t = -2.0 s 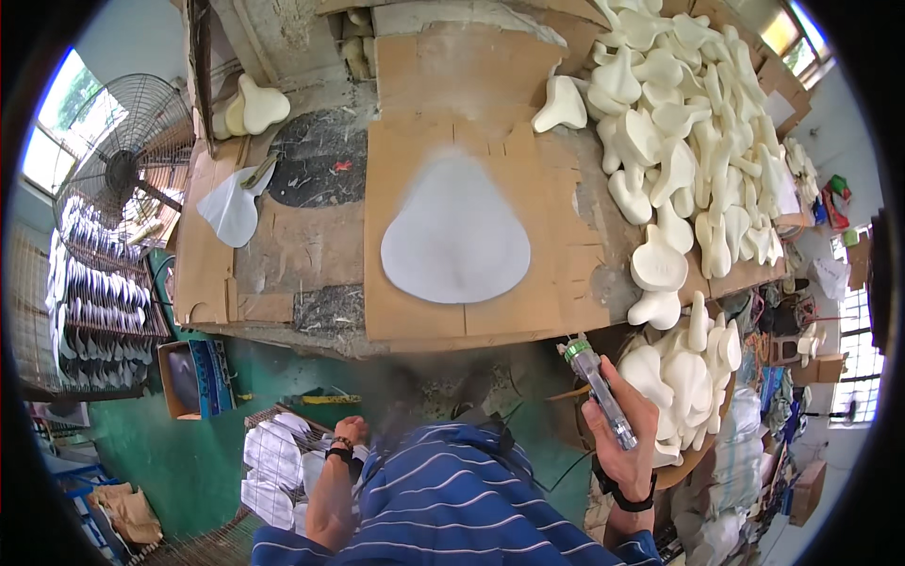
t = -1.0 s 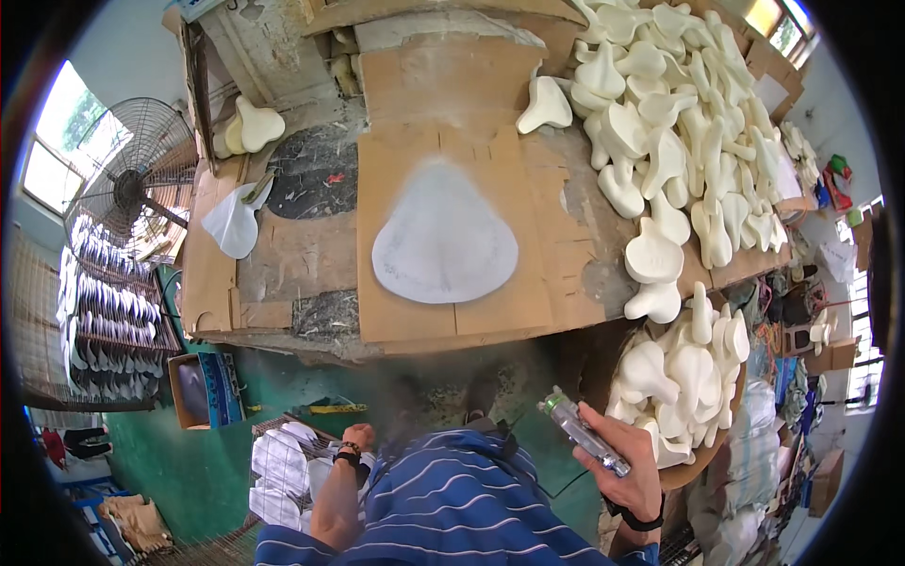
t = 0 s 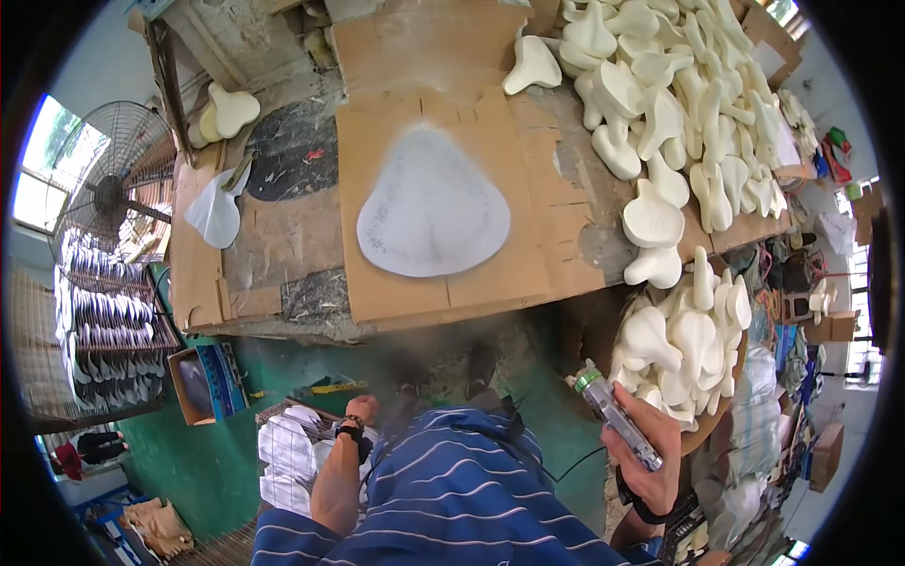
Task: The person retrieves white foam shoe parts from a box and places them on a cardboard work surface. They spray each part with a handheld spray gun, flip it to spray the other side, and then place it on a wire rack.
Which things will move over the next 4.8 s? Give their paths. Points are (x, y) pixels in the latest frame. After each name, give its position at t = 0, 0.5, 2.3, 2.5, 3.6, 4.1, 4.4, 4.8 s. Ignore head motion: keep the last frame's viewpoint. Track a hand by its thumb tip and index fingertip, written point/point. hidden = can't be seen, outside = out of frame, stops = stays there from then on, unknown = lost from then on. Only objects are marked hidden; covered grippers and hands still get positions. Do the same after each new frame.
metal spray gun: (612, 413) (626, 415) (565, 370) (563, 363) (487, 309) (455, 321) (418, 336) (388, 344)
white teardrop-shaped fabric piece: (433, 209) (433, 209) (436, 209) (433, 210) (355, 396) (351, 477) (397, 484) (427, 472)
left hand: (374, 398)/(375, 397) (376, 395)/(375, 394) (373, 262)/(362, 255) (372, 257)/(366, 255) (326, 473)/(300, 443) (356, 501)/(354, 501) (400, 500)/(402, 497) (432, 500)/(433, 497)
right hand: (606, 439)/(618, 385) (612, 437)/(630, 385) (575, 403)/(571, 342) (573, 393)/(571, 336) (499, 325)/(483, 305) (465, 335)/(458, 325) (428, 347)/(423, 338) (407, 354)/(397, 342)

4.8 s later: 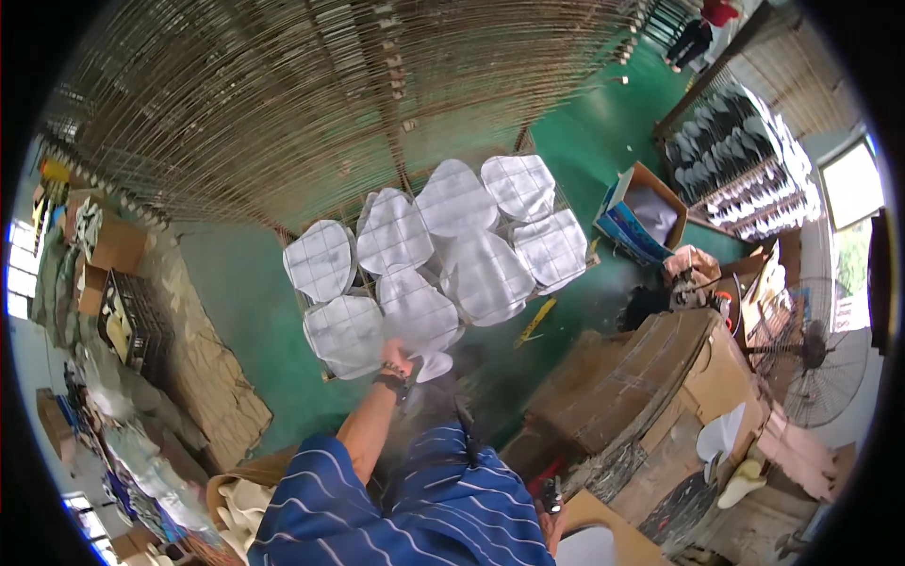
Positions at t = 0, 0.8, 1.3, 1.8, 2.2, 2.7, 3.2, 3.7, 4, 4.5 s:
metal spray gun: (552, 497) (520, 495) (516, 483) (529, 448) (512, 472) outside outside outside outside outside
white teardrop-shaped fabric piece: (421, 348) (358, 364) (311, 313) (311, 267) (311, 267) hidden hidden hidden hidden hidden
left hand: (402, 341)/(402, 342) (331, 366)/(330, 369) (278, 315)/(279, 322) (382, 299)/(379, 298) (439, 371)/(438, 372) (415, 365)/(410, 363) (522, 419)/(520, 420) (528, 411)/(528, 411) (496, 376)/(496, 373) (524, 419)/(523, 418)
right hand: (534, 503)/(544, 499) (508, 503)/(515, 487) (506, 494)/(519, 479) (504, 464)/(523, 444) (494, 479)/(503, 474) outside outside outside outside outside

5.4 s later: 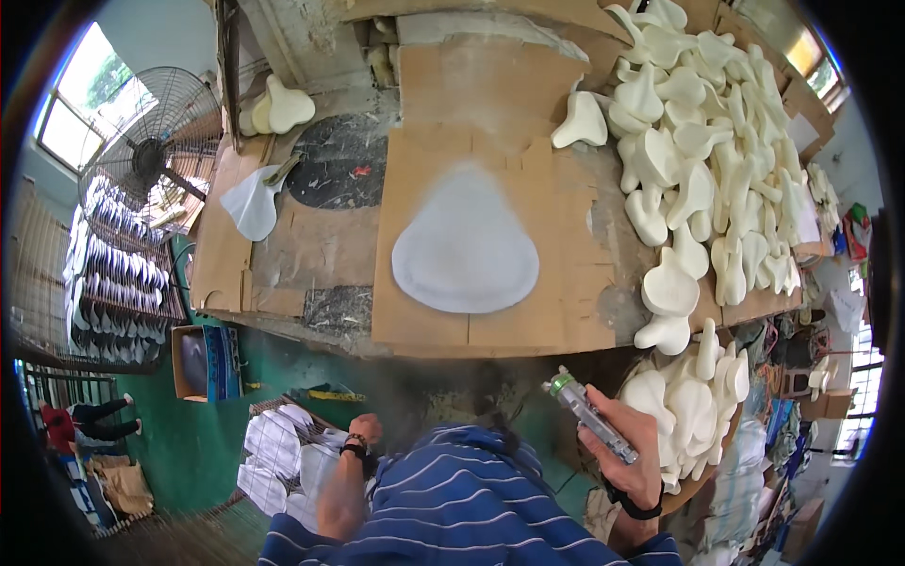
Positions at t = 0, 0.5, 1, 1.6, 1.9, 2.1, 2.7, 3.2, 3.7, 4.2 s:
metal spray gun: (590, 415) (609, 432) (618, 416) (611, 449) (619, 435) (579, 451) (605, 474) (594, 460) (604, 432) (620, 408)
white teardrop-shaped fabric piece: (465, 246) (465, 246) (465, 246) (465, 246) (465, 246) (465, 246) (469, 248) (461, 245) (462, 244) (479, 231)
left hand: (376, 421)/(378, 416) (376, 410)/(379, 406) (376, 409)/(382, 407) (380, 402)/(383, 400) (378, 394)/(380, 390) (382, 367)/(384, 362) (410, 293)/(397, 286) (405, 287)/(407, 283) (417, 297)/(414, 293) (435, 257)/(437, 239)
right hand: (585, 437)/(591, 389) (605, 454)/(615, 408) (607, 439)/(623, 395) (611, 467)/(624, 419) (604, 458)/(623, 417) (573, 468)/(590, 425) (593, 488)/(614, 455) (582, 473)/(600, 438) (594, 451)/(612, 412) (608, 420)/(625, 386)

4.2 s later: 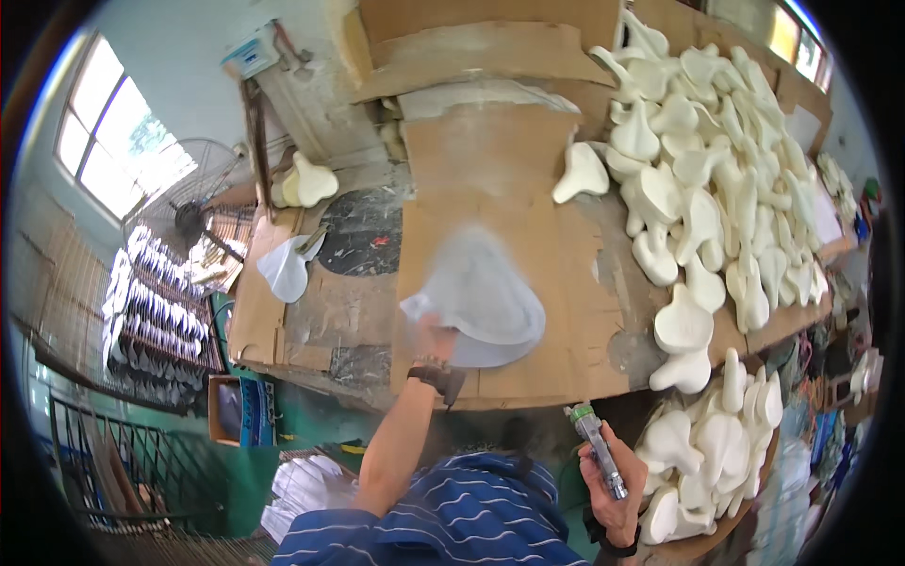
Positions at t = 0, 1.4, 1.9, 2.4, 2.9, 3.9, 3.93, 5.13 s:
metal spray gun: (597, 449) (352, 487) (340, 501) (384, 493) (544, 452) (553, 509) (559, 510) (557, 471)
white teardrop-shaped fabric piece: (475, 290) outside outside outside hidden hidden hidden hidden
left hand: (434, 318)/(437, 301) outside outside (424, 472)/(419, 465) (400, 491)/(400, 491) (395, 482)/(395, 483) (395, 481)/(396, 483) (399, 474)/(401, 475)
right hand: (584, 461)/(602, 426) (361, 500)/(359, 485) (344, 515)/(351, 497) (382, 506)/(380, 488) (539, 467)/(546, 435) (553, 529)/(557, 487) (556, 530)/(561, 489) (551, 493)/(556, 448)

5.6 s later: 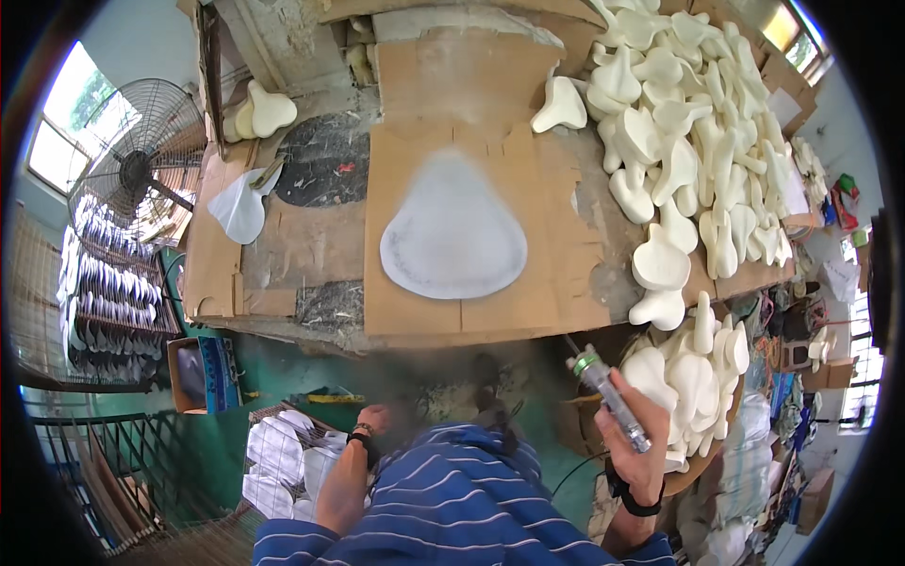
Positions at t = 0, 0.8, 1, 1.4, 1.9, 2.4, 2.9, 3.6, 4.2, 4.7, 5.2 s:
metal spray gun: (608, 398) (606, 398) (610, 412) (605, 434) (625, 420) (589, 442) (628, 436) (646, 420) (610, 399) (523, 398) (385, 446)
white teardrop-shaped fabric piece: (452, 233) (452, 233) (452, 233) (452, 233) (452, 233) (452, 233) (451, 234) (456, 230) (398, 165) (281, 415) (341, 530)
left hand: (387, 410)/(390, 408) (391, 405)/(392, 404) (388, 406)/(388, 401) (394, 404)/(395, 403) (394, 404)/(395, 399) (390, 370)/(391, 369) (404, 283)/(391, 278) (400, 269)/(401, 272) (347, 199)/(348, 158) (291, 455)/(269, 434) (356, 531)/(352, 526)
right hand: (599, 423)/(614, 376) (595, 419)/(612, 375) (601, 433)/(616, 388) (600, 451)/(611, 405) (607, 441)/(627, 398) (587, 464)/(601, 420) (618, 457)/(637, 411) (633, 438)/(652, 394) (606, 416)/(613, 377) (532, 415)/(509, 382) (387, 459)/(383, 440)

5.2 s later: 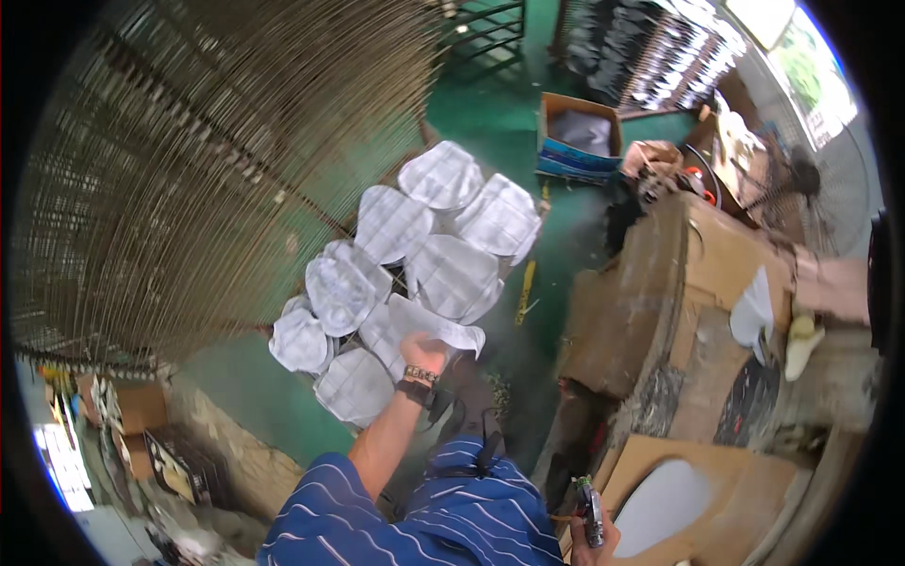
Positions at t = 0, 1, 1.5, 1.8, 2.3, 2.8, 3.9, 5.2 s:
metal spray gun: (588, 511) (565, 391) (569, 535) outside outside outside outside outside
white teardrop-shaped fabric piece: (431, 327) (479, 226) stops
left hand: (418, 332)/(423, 325) (485, 341)/(482, 339) (490, 371)/(488, 363) (468, 375)/(462, 377) (566, 402)/(569, 395) (503, 371)/(501, 370) (521, 387)/(524, 382) (537, 390)/(537, 387)
right hand: (579, 514)/(587, 501) (555, 402)/(565, 379) (556, 540)/(582, 521) outside outside outside outside outside

